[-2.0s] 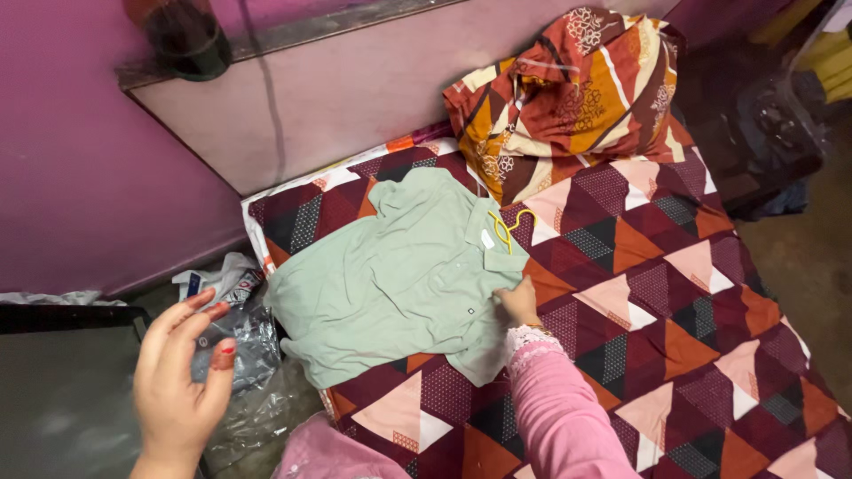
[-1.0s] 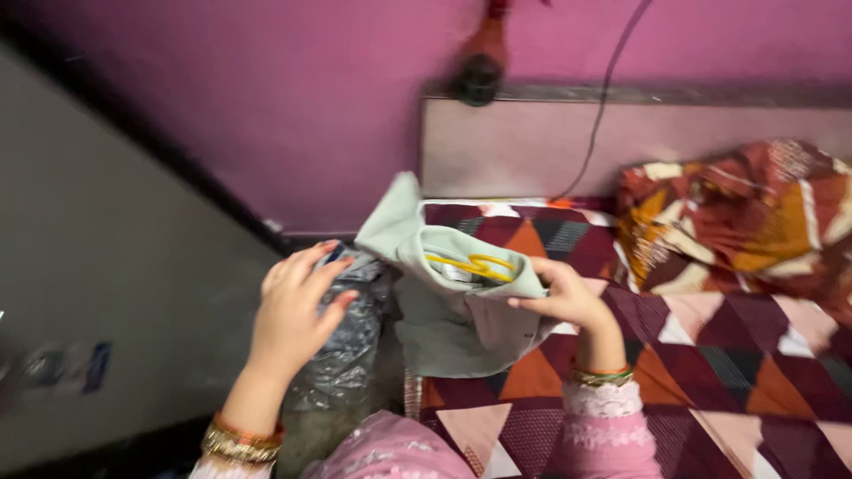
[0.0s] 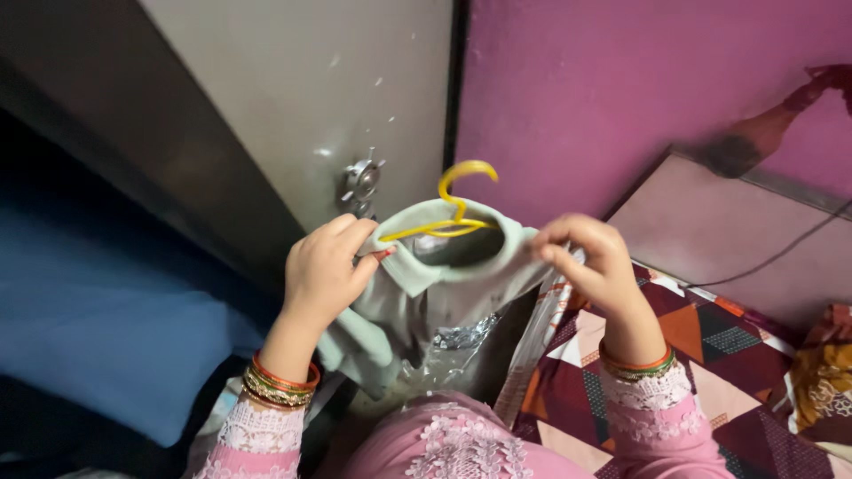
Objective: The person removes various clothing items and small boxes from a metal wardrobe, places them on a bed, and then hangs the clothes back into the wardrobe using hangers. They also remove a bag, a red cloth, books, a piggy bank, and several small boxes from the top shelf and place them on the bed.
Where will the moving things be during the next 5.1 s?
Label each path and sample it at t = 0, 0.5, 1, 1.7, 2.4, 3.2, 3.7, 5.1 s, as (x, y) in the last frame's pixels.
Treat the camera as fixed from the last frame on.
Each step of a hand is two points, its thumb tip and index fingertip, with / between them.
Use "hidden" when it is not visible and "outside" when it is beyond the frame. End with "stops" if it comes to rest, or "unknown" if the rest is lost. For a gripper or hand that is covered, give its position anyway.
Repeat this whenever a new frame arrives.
light green polo shirt on yellow hanger: (439, 293) (429, 326) (372, 313) (191, 286) (40, 322) outside outside outside
blue garment on yellow hanger: (113, 319) (113, 319) (113, 319) (3, 265) outside outside outside hidden
left hand: (389, 251)/(375, 235) (333, 282)/(309, 256) (176, 293)/(177, 254) outside/(29, 252) outside/(15, 269) outside/(38, 275) outside unknown
right hand: (529, 256)/(529, 235) (498, 274)/(485, 268) (461, 246)/(429, 234) (160, 179)/(124, 153) outside outside outside unknown

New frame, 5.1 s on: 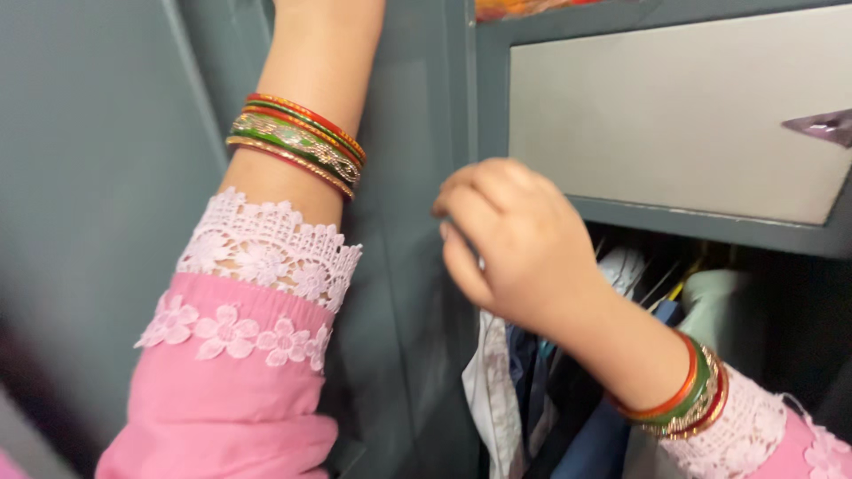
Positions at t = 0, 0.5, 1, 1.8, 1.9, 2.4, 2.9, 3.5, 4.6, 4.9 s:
bunch of keys: hidden hidden hidden outside outside (584, 157) (598, 240) (626, 272) (779, 124) (777, 122)
right hand: (454, 229)/(451, 211) (486, 207)/(485, 199) (501, 236)/(500, 224) (486, 217)/(485, 207) (482, 222)/(482, 212) (557, 227)/(575, 211) (593, 267)/(599, 253) (631, 265)/(656, 252) outside/(849, 146) (825, 157)/(840, 152)

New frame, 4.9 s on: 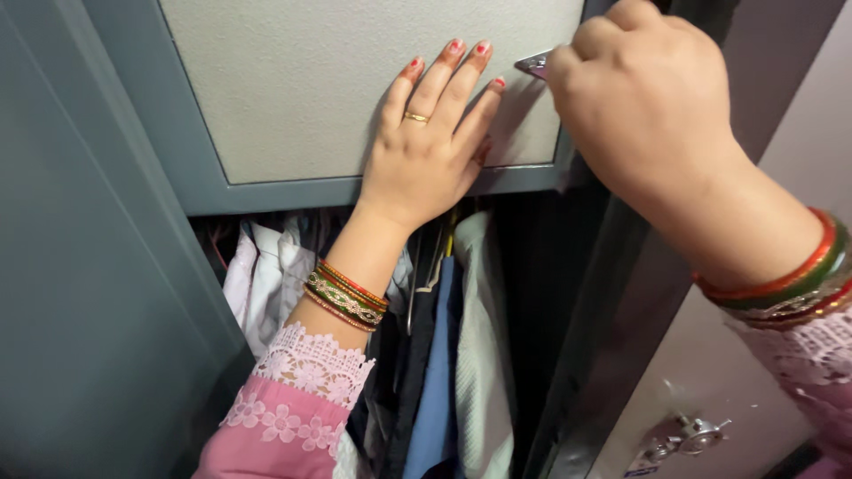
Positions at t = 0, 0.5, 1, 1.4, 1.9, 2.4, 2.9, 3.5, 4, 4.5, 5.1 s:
bunch of keys: (549, 69) (535, 101) (530, 119) (509, 130) outside outside outside hidden hidden hidden hidden
grey metal locker door: (366, 82) (366, 82) (366, 82) (357, 119) (152, 227) outside (104, 228) stops
maroon bag with white print: hidden hidden hidden hidden (301, 123) (301, 123) (389, 96) (396, 100) (389, 121) (425, 150) outside
left hand: (480, 138)/(496, 87) (479, 145)/(493, 93) (473, 141)/(489, 87) (499, 169)/(461, 79) (238, 373)/outside (23, 383)/outside (405, 160)/(378, 98) (386, 192)/(321, 73) (374, 195)/(319, 90) (304, 172)/(304, 86) (528, 264)/(514, 225)
right hand: (569, 91)/(577, 85) (539, 59)/(584, 81) (560, 55)/(572, 75) (568, 57)/(574, 123) (455, 189)/(470, 243) (422, 168)/(445, 148) (466, 84)/(493, 112) (420, 141)/(433, 193) (489, 82)/(524, 61) (533, 82)/(547, 90) outside

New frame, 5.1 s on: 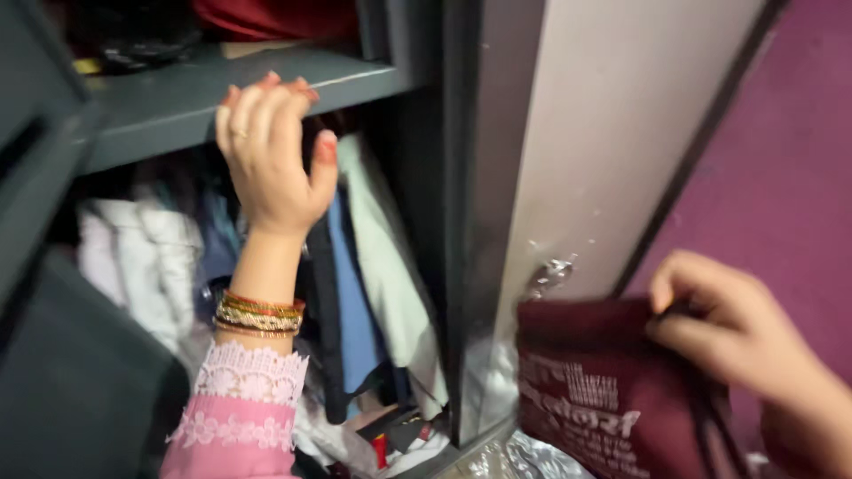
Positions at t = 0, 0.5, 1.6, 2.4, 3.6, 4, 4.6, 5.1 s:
maroon bag with white print: (619, 392) outside outside stops
red cloth bag: (280, 16) (280, 16) (280, 16) (280, 16) outside outside outside (469, 114)
left hand: (335, 130)/(313, 97) (563, 316)/(562, 292) (612, 345)/(620, 319) outside (164, 10)/(159, 2) outside outside (223, 117)/outside
right hand: (659, 329)/(669, 306) outside (590, 371)/(591, 362) outside outside outside (292, 11)/outside (560, 244)/(587, 195)

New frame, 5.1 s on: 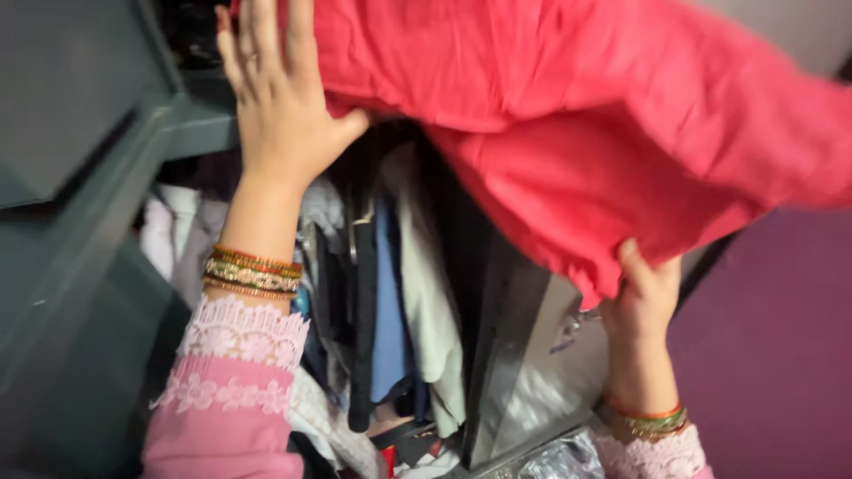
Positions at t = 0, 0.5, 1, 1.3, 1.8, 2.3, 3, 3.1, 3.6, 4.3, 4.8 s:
red cloth bag: (559, 120) (668, 300) (730, 362) (745, 396) outside outside stops
small black plastic bag: (193, 40) hidden hidden hidden hidden hidden hidden hidden hidden (224, 3) (243, 7)
left hand: (362, 113)/outside (582, 339)/(595, 218) (642, 346)/(702, 338) (680, 413)/(695, 400) outside (713, 464)/(720, 468) (514, 260)/(527, 232) (430, 196)/(441, 172) (201, 18)/outside (272, 37)/outside (284, 60)/outside
right hand: (625, 244)/(655, 204) (737, 375)/(736, 354) (775, 452)/(764, 411) outside/(831, 471) outside outside (541, 303)/(539, 299) (508, 266)/(504, 261) (334, 41)/(305, 35) (309, 49)/(288, 44) (288, 28)/(283, 7)

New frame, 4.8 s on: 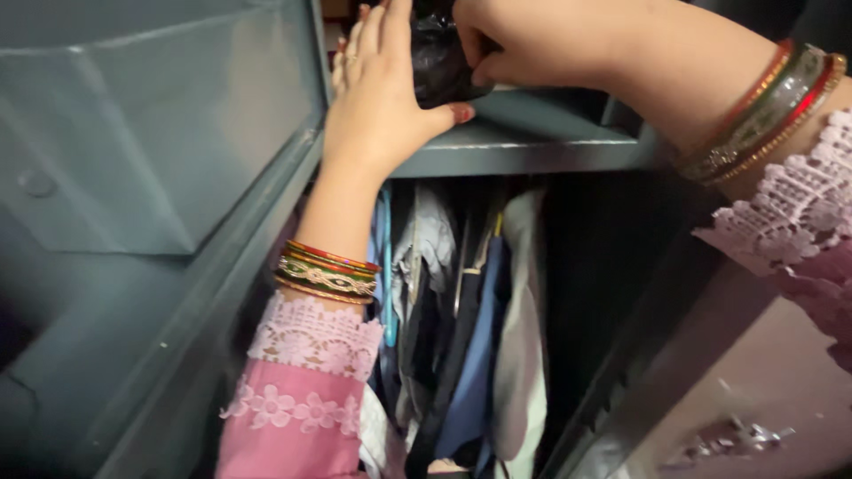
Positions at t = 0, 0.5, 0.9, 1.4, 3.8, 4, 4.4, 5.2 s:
small black plastic bag: (442, 60) (605, 199) (794, 359) outside hidden hidden hidden hidden
stack of books: hidden hidden hidden hidden outside outside outside (440, 52)
left hand: (465, 114)/outside (418, 50)/(385, 11) (591, 248)/(590, 201) outside (464, 70)/(445, 72) (480, 63)/(460, 66) (458, 43)/(457, 20) (388, 34)/outside

